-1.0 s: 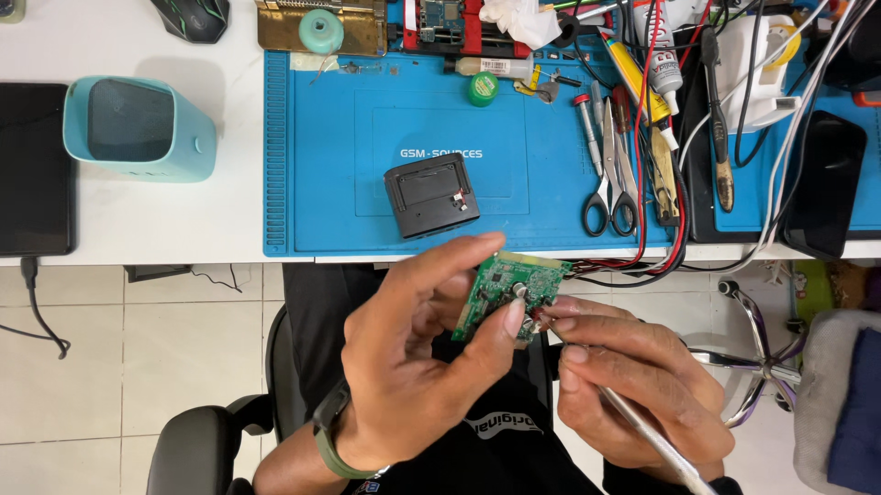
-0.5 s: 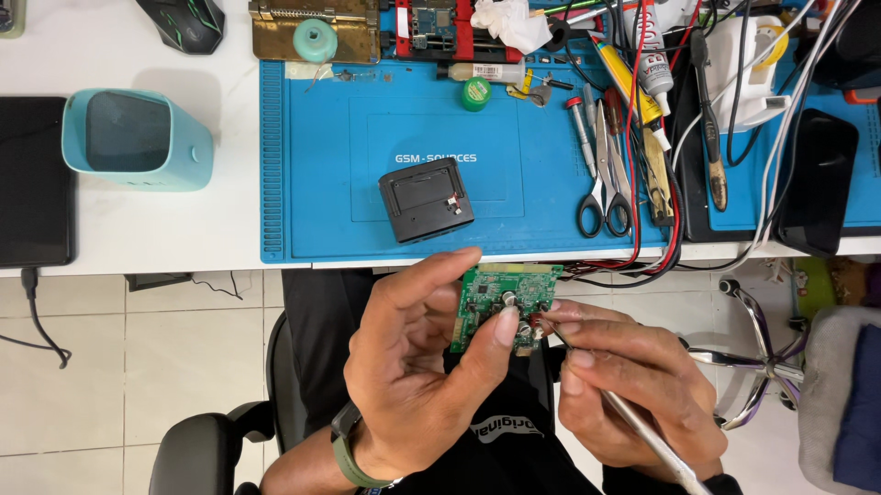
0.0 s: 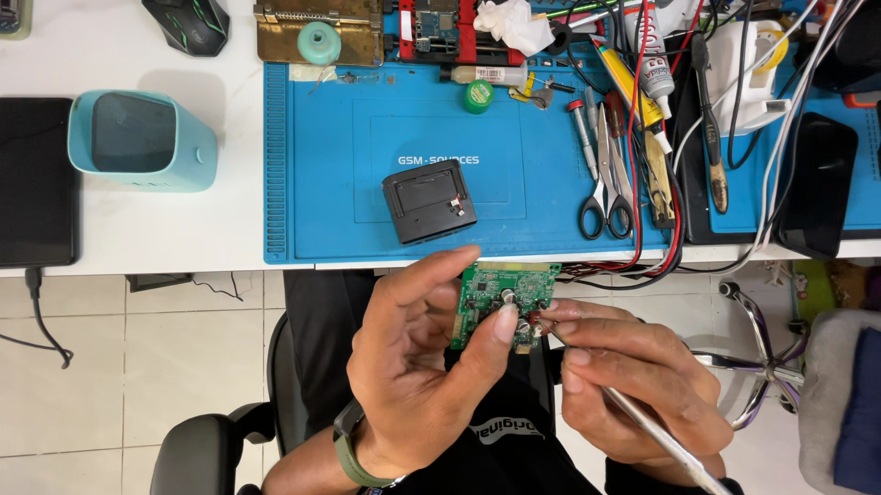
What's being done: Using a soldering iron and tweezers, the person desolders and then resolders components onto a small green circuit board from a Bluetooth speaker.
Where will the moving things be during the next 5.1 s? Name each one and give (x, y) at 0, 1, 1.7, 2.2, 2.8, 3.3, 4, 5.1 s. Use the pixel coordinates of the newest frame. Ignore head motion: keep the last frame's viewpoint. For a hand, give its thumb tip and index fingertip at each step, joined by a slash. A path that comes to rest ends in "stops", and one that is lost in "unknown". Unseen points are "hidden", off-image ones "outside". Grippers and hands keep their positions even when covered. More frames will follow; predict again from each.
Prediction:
slim silver metal-handled tool: (640, 417) (635, 415) (665, 413) (650, 415) (640, 415) (641, 410) (636, 407) (644, 401)
right hand: (571, 382)/(584, 363) (568, 378)/(575, 359) (570, 374)/(585, 362) (577, 374)/(586, 357) (563, 372)/(573, 353) (570, 369)/(582, 349) (573, 363)/(580, 342) (577, 360)/(585, 342)

